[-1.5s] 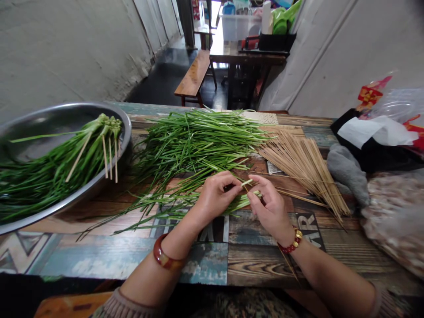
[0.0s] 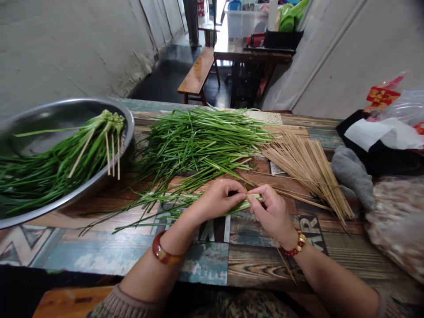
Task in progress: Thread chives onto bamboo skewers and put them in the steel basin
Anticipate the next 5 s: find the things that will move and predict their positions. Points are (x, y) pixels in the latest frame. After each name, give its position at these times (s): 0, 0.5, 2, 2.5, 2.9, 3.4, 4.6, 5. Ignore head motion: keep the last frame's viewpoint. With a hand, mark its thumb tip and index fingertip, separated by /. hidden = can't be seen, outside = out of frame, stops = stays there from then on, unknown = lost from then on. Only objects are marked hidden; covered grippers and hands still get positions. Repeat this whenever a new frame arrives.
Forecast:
bamboo skewer with chives: (242, 203) (233, 206) (236, 199) (238, 198) (236, 200) stops
left hand: (246, 196)/(247, 202) (237, 183)/(234, 184) (240, 183)/(240, 187) (243, 186)/(244, 189) (240, 181)/(240, 186) (242, 184)/(244, 192) (244, 187)/(244, 192) (245, 189)/(245, 195)
right hand: (250, 197)/(250, 196) (245, 201)/(245, 198) (246, 198)/(243, 189) stops

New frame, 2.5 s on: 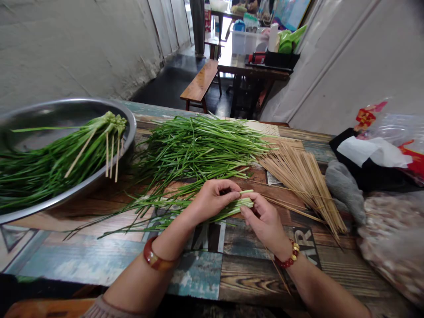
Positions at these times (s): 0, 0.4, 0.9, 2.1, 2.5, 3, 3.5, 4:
left hand: (241, 195)/(241, 198) (238, 190)/(237, 195) (240, 193)/(241, 202) (242, 196)/(241, 202) (242, 198)/(242, 205) (242, 202)/(241, 208) (242, 204)/(243, 208) (230, 191)/(233, 192)
right hand: (241, 207)/(238, 200) (245, 208)/(243, 199) (246, 207)/(242, 197) (245, 207)/(242, 198) (245, 208)/(241, 200) (245, 208)/(249, 187) (246, 206)/(246, 195) (244, 203)/(244, 197)

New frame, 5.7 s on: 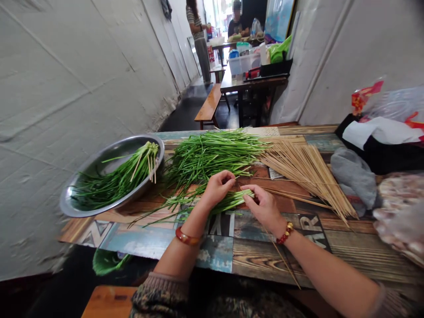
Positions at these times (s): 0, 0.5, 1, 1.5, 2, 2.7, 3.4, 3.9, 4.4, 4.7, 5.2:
single chive stalk: (229, 182) (231, 187) (234, 188) (233, 187) (234, 187) (234, 188) (234, 187) (234, 188) (234, 188) (235, 189) hidden
left hand: (235, 182)/(235, 183) (236, 186)/(237, 187) (239, 187)/(239, 186) (235, 186)/(235, 189) (239, 187)/(239, 189) stops
right hand: (245, 196)/(241, 190) (244, 196)/(242, 190) (244, 196)/(242, 190) (245, 196)/(242, 189) (245, 196)/(241, 189) (245, 197)/(242, 190) (245, 197)/(242, 191) (246, 197)/(242, 190) (246, 196)/(244, 179) (246, 197)/(243, 183) (246, 196)/(245, 186)

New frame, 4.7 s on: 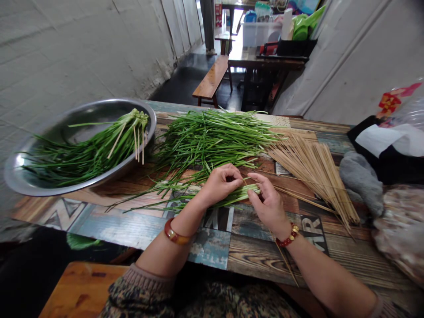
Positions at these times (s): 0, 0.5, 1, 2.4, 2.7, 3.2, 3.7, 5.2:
bamboo skewer with chives: (237, 194) (239, 193) (238, 195) (237, 193) (240, 192) (242, 193) (242, 193) (244, 187)
left hand: (243, 181)/(243, 185) (244, 181)/(246, 185) (247, 185)/(244, 195) (244, 175)/(245, 180) (243, 178)/(246, 181) (244, 180)/(246, 184) (243, 179)/(245, 184) (246, 185)/(248, 186)

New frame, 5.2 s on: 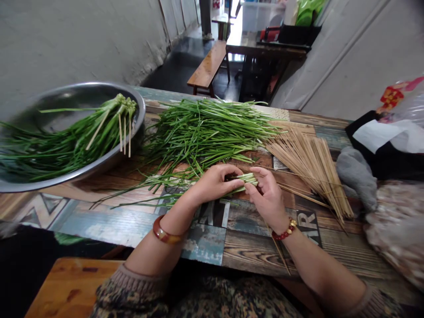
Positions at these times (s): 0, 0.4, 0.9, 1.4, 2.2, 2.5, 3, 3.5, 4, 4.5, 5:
bamboo skewer with chives: (241, 182) (235, 176) (236, 178) (237, 181) (235, 179) (234, 182) (223, 189) (222, 190) (221, 191) (227, 189) (234, 190)
single chive stalk: hidden hidden hidden hidden hidden hidden hidden (195, 130) (196, 132) (223, 165) (233, 169)
left hand: (243, 181)/(245, 181) (237, 171)/(234, 177) (243, 173)/(238, 186) (246, 176)/(236, 189) (241, 174)/(234, 189) (242, 176)/(233, 190) (225, 161)/(228, 161) (206, 137)/(204, 136) (200, 132)/(203, 134) (235, 163)/(236, 161) (241, 171)/(243, 169)
right hand: (246, 185)/(250, 171) (244, 186)/(243, 186) (244, 187)/(242, 192) (243, 186)/(243, 194) (244, 188)/(244, 199) (241, 188)/(244, 198) (241, 184)/(240, 181) (242, 186)/(240, 182) (243, 186)/(240, 183) (246, 183)/(243, 180) (251, 183)/(244, 176)

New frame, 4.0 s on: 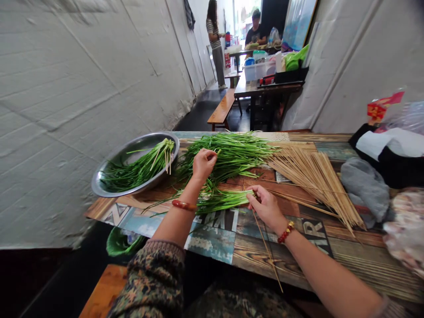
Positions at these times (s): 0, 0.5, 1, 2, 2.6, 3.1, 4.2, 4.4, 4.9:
bamboo skewer with chives: (231, 199) (236, 198) (241, 197) (242, 198) (243, 198) (242, 197) (244, 193) (242, 194) (246, 195)
single chive stalk: (212, 156) (231, 177) (238, 180) (242, 183) (242, 183) (243, 184) hidden hidden hidden
left hand: (215, 156)/(217, 158) (239, 176)/(240, 174) (243, 181)/(246, 180) (246, 183)/(245, 187) (245, 184)/(246, 187) (244, 184)/(245, 186) (243, 187)/(247, 189) (241, 187)/(246, 187) (259, 189)/(250, 196)
right hand: (247, 195)/(246, 193) (249, 191)/(249, 190) (253, 191)/(249, 187) (254, 192)/(247, 186) (254, 192)/(248, 186) (253, 191)/(254, 177) (254, 189)/(252, 182) (256, 191)/(254, 185) (259, 189)/(257, 182)

